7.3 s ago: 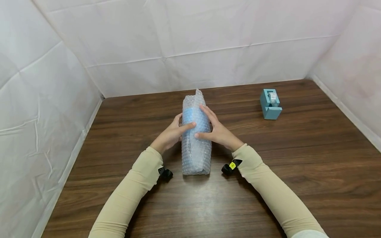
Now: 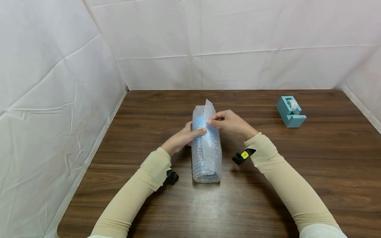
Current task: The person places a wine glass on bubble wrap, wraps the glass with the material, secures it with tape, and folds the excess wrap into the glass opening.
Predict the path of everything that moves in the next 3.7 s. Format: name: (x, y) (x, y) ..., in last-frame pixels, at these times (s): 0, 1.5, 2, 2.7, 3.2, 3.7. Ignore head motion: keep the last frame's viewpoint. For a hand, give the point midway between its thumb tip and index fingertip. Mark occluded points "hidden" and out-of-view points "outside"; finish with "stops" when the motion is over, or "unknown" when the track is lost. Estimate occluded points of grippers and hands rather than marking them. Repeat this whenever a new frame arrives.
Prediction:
blue glass in bubble wrap: (206, 143) (207, 143) (207, 143) (207, 142) (208, 139) (210, 126)
right hand: (210, 123) (208, 120) (211, 113) (213, 117) (209, 119) (214, 103)

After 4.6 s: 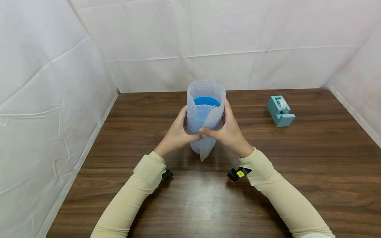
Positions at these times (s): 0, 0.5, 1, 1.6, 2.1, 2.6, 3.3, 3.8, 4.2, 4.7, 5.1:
blue glass in bubble wrap: (205, 120) (204, 121) (200, 119) (199, 120) (200, 124) (201, 124) (202, 127) stops
left hand: (201, 119) (202, 119) (199, 117) (200, 119) (201, 122) (202, 123) (202, 123) (203, 124) (204, 124) (188, 113) (199, 124)
right hand: (210, 111) (210, 110) (216, 113) (206, 126) (207, 131) (207, 127) (208, 130) (211, 118) stops

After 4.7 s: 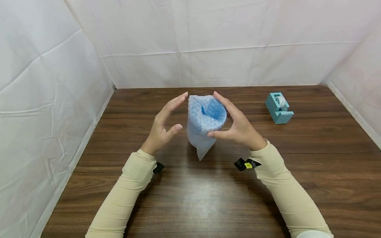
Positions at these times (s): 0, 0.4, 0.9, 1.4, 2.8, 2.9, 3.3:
blue glass in bubble wrap: (205, 124) (203, 127) (204, 130) (204, 130) (203, 126) (203, 123) (202, 114)
left hand: (186, 111) (198, 123) (200, 130) (198, 126) (198, 117) (197, 115) (196, 106)
right hand: (212, 115) (212, 116) (210, 117) (209, 118) (211, 112) (212, 111) (212, 103)

